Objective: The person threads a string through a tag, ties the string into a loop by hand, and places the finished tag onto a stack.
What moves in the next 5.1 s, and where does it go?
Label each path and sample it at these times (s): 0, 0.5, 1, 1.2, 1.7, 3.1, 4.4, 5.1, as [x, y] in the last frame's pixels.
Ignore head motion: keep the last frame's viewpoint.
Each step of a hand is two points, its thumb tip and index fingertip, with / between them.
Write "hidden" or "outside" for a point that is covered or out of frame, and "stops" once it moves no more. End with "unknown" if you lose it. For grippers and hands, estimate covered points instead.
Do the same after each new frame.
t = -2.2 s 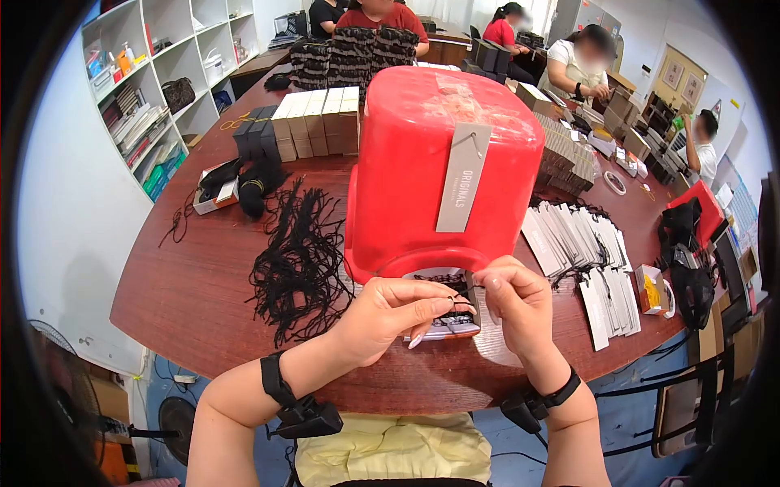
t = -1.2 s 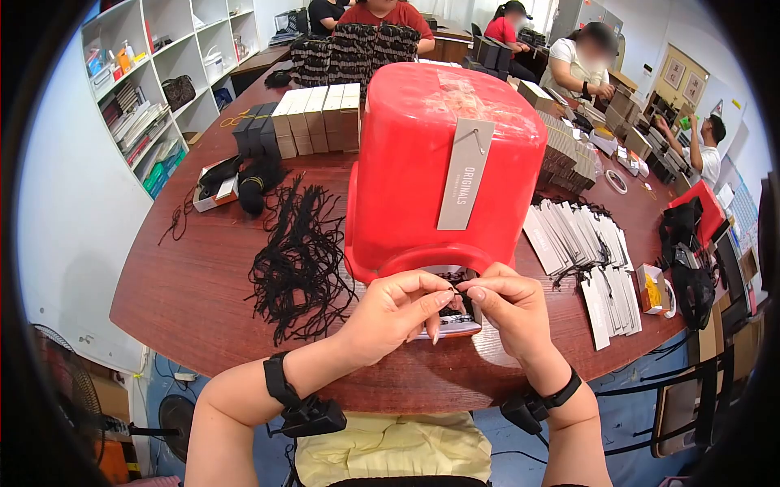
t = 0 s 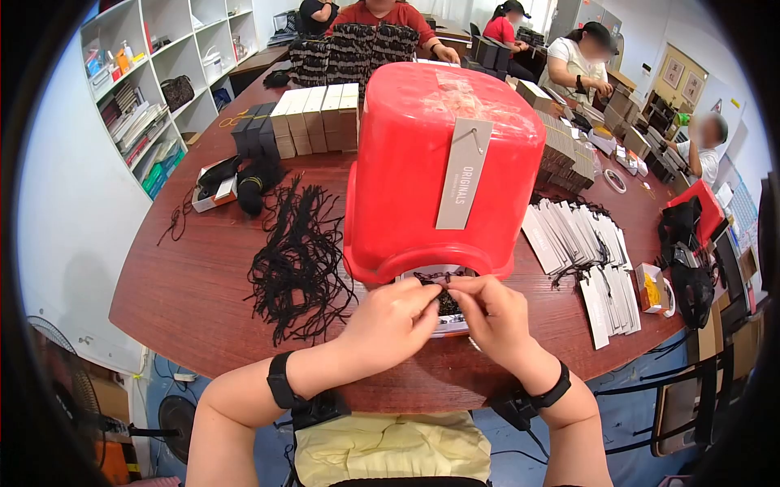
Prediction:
black string: [444, 289] [451, 316] [449, 308] [443, 306] [453, 318] [458, 328] [446, 322] [453, 300]
left hand: [435, 302]/[442, 288] [448, 320]/[459, 307] [447, 311]/[455, 292] [440, 311]/[452, 291] [458, 319]/[457, 294] [452, 316]/[461, 322] [443, 299]/[456, 299] [436, 298]/[448, 285]
right hand: [456, 292]/[458, 284] [461, 302]/[453, 301] [465, 301]/[458, 295] [468, 296]/[459, 292] [461, 301]/[458, 293] [467, 309]/[458, 309] [467, 305]/[461, 296] [462, 301]/[451, 294]

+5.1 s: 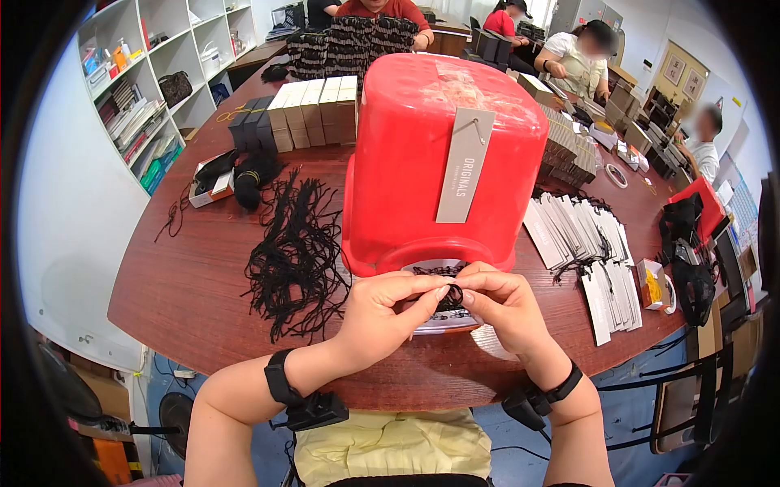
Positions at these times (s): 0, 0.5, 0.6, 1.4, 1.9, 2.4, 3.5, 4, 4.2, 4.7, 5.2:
black string: [453, 296] [458, 289] [460, 288] [448, 294] [474, 276] [520, 259] [498, 175] [486, 201] [510, 222] [495, 274] [505, 269]
grey ORIGINALS hang tag: [464, 167] [464, 167] [464, 167] [464, 167] [464, 167] [464, 167] [471, 172] [459, 227] [444, 264] [433, 317] [425, 335]
left hand: [436, 293]/[449, 280] [436, 294]/[438, 276] [441, 296]/[448, 287] [437, 290]/[442, 290] [420, 267]/[423, 263] [482, 220]/[471, 147] [447, 193]/[468, 157] [426, 245]/[453, 210] [424, 279]/[448, 247] [438, 323]/[453, 294] [438, 339]/[446, 316]
right hand: [463, 297]/[452, 289] [470, 296]/[468, 293] [471, 295]/[471, 291] [460, 301]/[462, 292] [528, 294]/[522, 274] [519, 271]/[491, 285] [511, 167]/[484, 209] [498, 152]/[488, 167] [591, 151]/[584, 170] [551, 284]/[527, 222] [556, 245]/[561, 229]

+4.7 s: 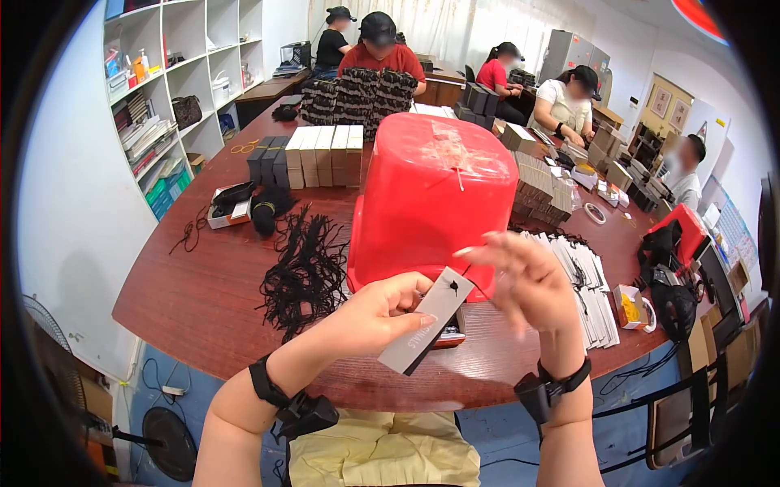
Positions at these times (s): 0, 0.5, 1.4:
black string: [468, 273] [478, 278] [499, 323]
grey ORIGINALS hang tag: [425, 321] [420, 336] [488, 388]
left hand: [430, 318]/[441, 299] [429, 332]/[436, 316] [496, 374]/[498, 380]
right hand: [507, 280]/[487, 238] [516, 260]/[520, 248] [542, 288]/[539, 284]

